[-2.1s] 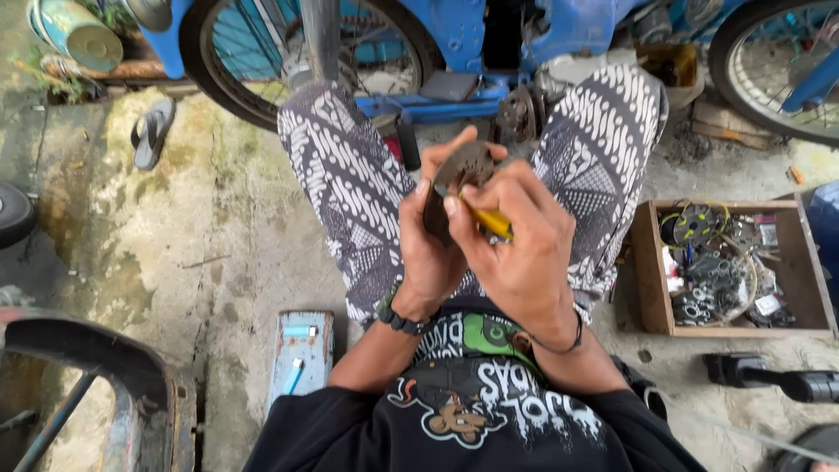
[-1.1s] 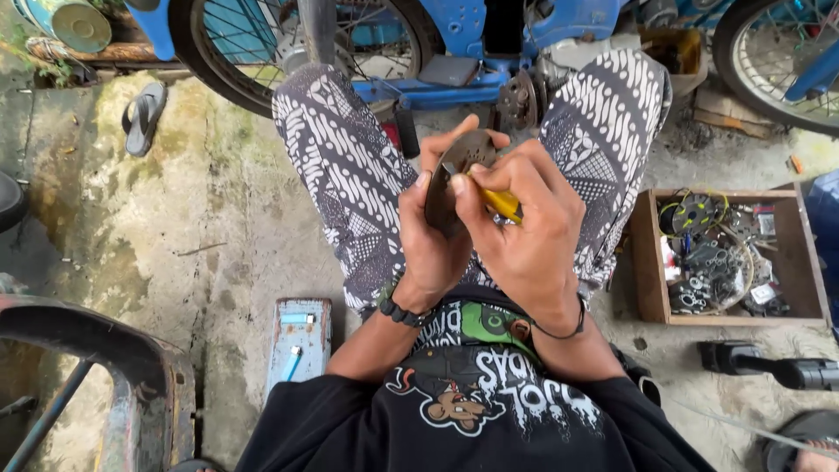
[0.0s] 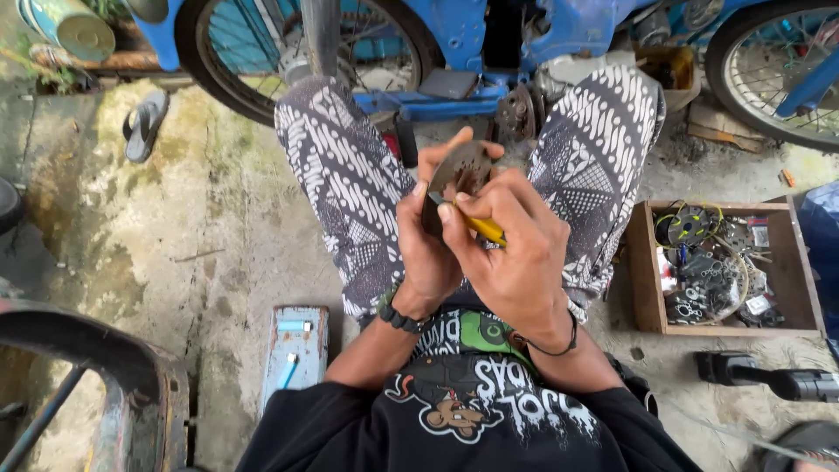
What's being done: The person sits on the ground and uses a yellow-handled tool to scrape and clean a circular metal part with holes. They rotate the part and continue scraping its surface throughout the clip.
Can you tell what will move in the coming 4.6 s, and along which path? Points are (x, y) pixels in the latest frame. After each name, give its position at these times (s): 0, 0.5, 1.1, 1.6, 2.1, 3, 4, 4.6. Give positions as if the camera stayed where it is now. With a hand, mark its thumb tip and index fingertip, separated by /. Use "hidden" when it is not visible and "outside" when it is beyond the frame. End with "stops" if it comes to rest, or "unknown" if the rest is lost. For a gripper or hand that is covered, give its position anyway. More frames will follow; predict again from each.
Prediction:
yellow-handled scraping tool: (482, 226) (481, 224) (483, 219) (514, 193) (495, 160) (492, 191) (503, 183) (484, 201)
left hand: (420, 184)/(463, 135) (416, 185)/(460, 134) (422, 185)/(466, 134) (402, 175)/(465, 129) (425, 166)/(477, 129) (431, 168)/(478, 136) (436, 173)/(479, 141) (427, 173)/(477, 140)
right hand: (446, 204)/(465, 219) (450, 205)/(460, 217) (451, 202)/(466, 215) (485, 174)/(492, 172) (458, 154)/(485, 151) (452, 179)/(481, 178) (457, 158)/(491, 173) (440, 185)/(478, 196)

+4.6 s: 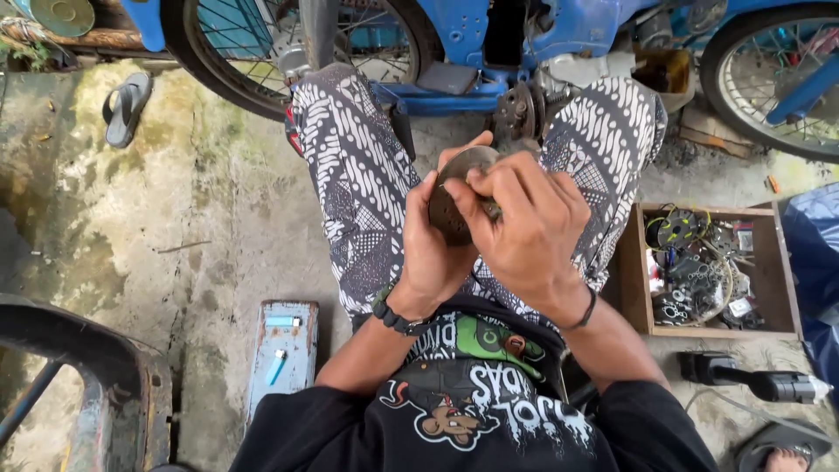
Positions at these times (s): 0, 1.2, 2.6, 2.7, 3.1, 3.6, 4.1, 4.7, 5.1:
round metal disc with holes: (461, 195) (463, 197) (456, 198) (458, 201) (436, 201) (424, 206) (423, 211) (389, 228) (400, 240)
yellow-handled scraping tool: (492, 203) (491, 209) (481, 208) (496, 185) (461, 210) (448, 207) (453, 205) (416, 220) (435, 212)
left hand: (432, 171)/(484, 139) (435, 175)/(489, 141) (426, 175)/(482, 140) (429, 176)/(482, 139) (401, 185)/(455, 142) (378, 192)/(439, 146) (384, 194)/(443, 151) (346, 223)/(400, 161) (353, 235)/(412, 168)
right hand: (447, 186)/(484, 197) (446, 198)/(484, 203) (436, 194)/(475, 201) (450, 167)/(492, 178) (416, 204)/(450, 205) (407, 208)/(452, 207) (409, 198)/(452, 201) (371, 223)/(418, 217) (386, 215)/(432, 210)

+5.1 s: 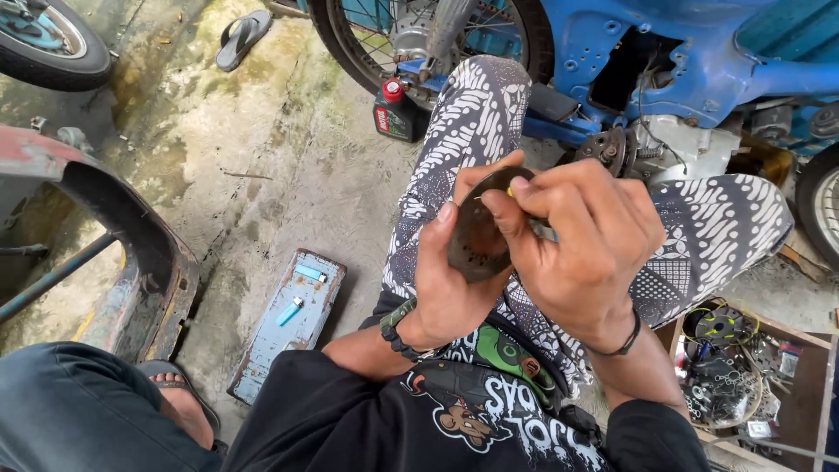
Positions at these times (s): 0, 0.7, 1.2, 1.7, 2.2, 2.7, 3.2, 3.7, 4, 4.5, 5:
round metal disc with holes: (485, 226) (536, 222) (546, 227) (556, 228) (558, 233) (555, 238) (562, 238) (555, 243) (565, 242) (547, 237) (537, 229)
yellow-handled scraping tool: (531, 210) (584, 219) (601, 222) (613, 230) (614, 232) (601, 242) (606, 243) (603, 236) (608, 236) (586, 249) (571, 242)
left hand: (449, 205)/(517, 166) (513, 191)/(581, 175) (531, 194)/(589, 174) (539, 197)/(591, 192) (538, 200)/(594, 200) (537, 207)/(592, 198) (541, 208)/(594, 202) (537, 212)/(594, 206) (555, 207)/(592, 228) (535, 204)/(596, 199) (519, 196)/(581, 186)
right hand: (489, 196)/(525, 208) (549, 202)/(578, 219) (567, 189)/(594, 212) (582, 202)/(603, 227) (582, 206)/(604, 229) (570, 209)/(596, 230) (570, 217)/(593, 236) (566, 204)/(600, 228) (571, 200)/(602, 223) (553, 216)/(580, 238) (533, 221)/(561, 230)

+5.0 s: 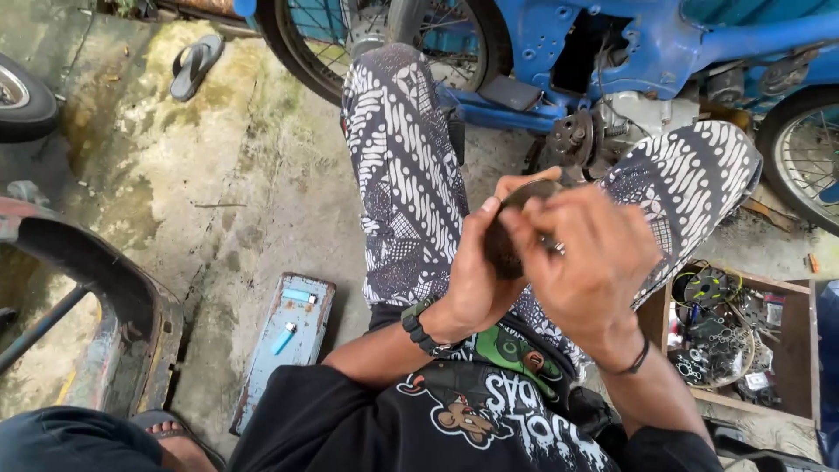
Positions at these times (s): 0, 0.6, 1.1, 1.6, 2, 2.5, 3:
yellow-handled scraping tool: (551, 239) (581, 226) (574, 224) (574, 234) (551, 242) (584, 234) (578, 235)
left hand: (494, 199)/(553, 181) (507, 204)/(562, 198) (508, 206)/(566, 190) (512, 203)/(575, 189) (508, 204)/(566, 192) (503, 202)/(563, 190) (499, 198)/(558, 184)
right hand: (510, 223)/(539, 227) (541, 201)/(573, 219) (537, 205)/(570, 225) (534, 211)/(568, 228) (502, 234)/(537, 243) (521, 218)/(544, 241) (509, 222)/(538, 234)

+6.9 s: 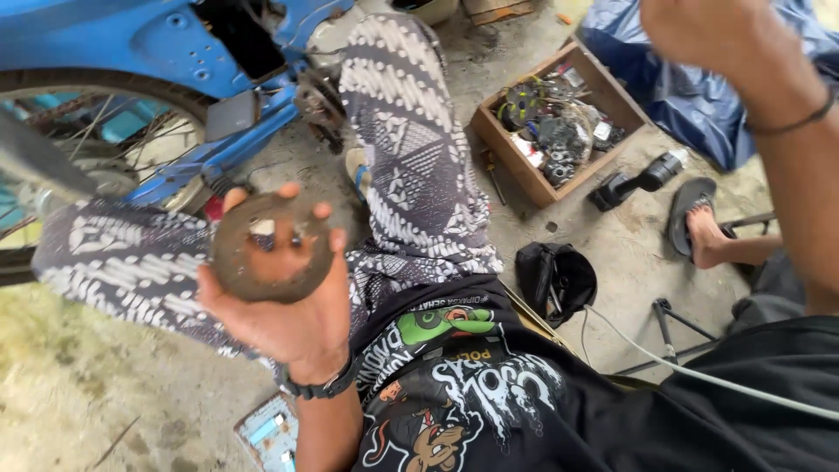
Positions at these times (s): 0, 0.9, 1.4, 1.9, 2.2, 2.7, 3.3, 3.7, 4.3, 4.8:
round metal disc with holes: (273, 248) (290, 259) (295, 264) (303, 264) (305, 268) stops
yellow-handled scraping tool: (662, 33) (307, 231) (344, 232) (345, 224) (346, 210) (347, 221) (350, 229) (353, 245) (330, 234) (340, 233)
left hand: (204, 265)/(242, 201) (236, 264)/(271, 195) (258, 267)/(292, 213) (264, 262)/(300, 215) (265, 267)/(303, 224) (263, 267)/(299, 216) (265, 269)/(301, 213) (265, 270)/(302, 216) (262, 273)/(297, 214) (258, 277)/(294, 215)
right hand: outside/(638, 12) (268, 249)/(289, 228) (286, 265)/(313, 236) (282, 259)/(310, 234) (287, 260)/(321, 239) (287, 273)/(316, 246) (286, 269)/(313, 245) (287, 284)/(311, 258) (280, 272)/(308, 245) (280, 274)/(306, 251)

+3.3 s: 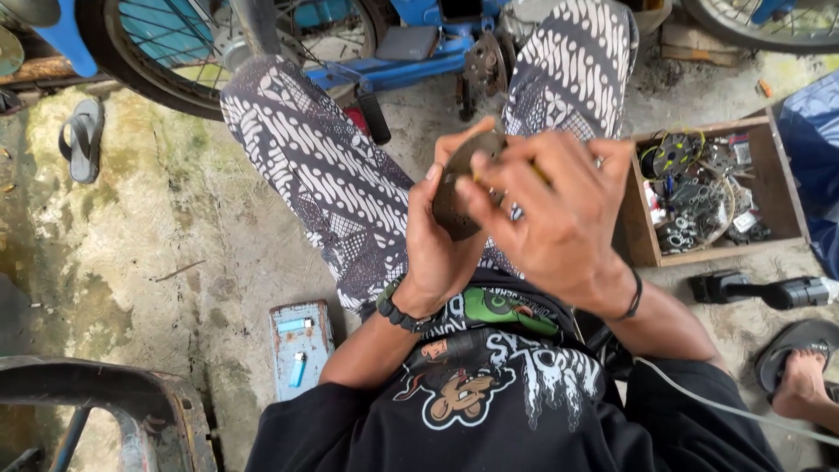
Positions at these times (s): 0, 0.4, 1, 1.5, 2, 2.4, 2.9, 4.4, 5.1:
round metal disc with holes: (464, 186) (464, 189) (460, 191) (459, 193) (456, 195) (458, 195) (468, 199) (480, 196) (482, 198)
yellow-handled scraping tool: (531, 172) (523, 188) (510, 168) (521, 171) (510, 171) (522, 169) (537, 170) (540, 191) (543, 190)
right hand: (460, 179)/(484, 173) (450, 194)/(475, 183) (453, 180)/(479, 171) (452, 181)/(475, 175) (453, 189)/(477, 180) (452, 185)/(480, 179) (465, 173)/(485, 169) (471, 192)/(497, 191) (475, 192)/(496, 187)

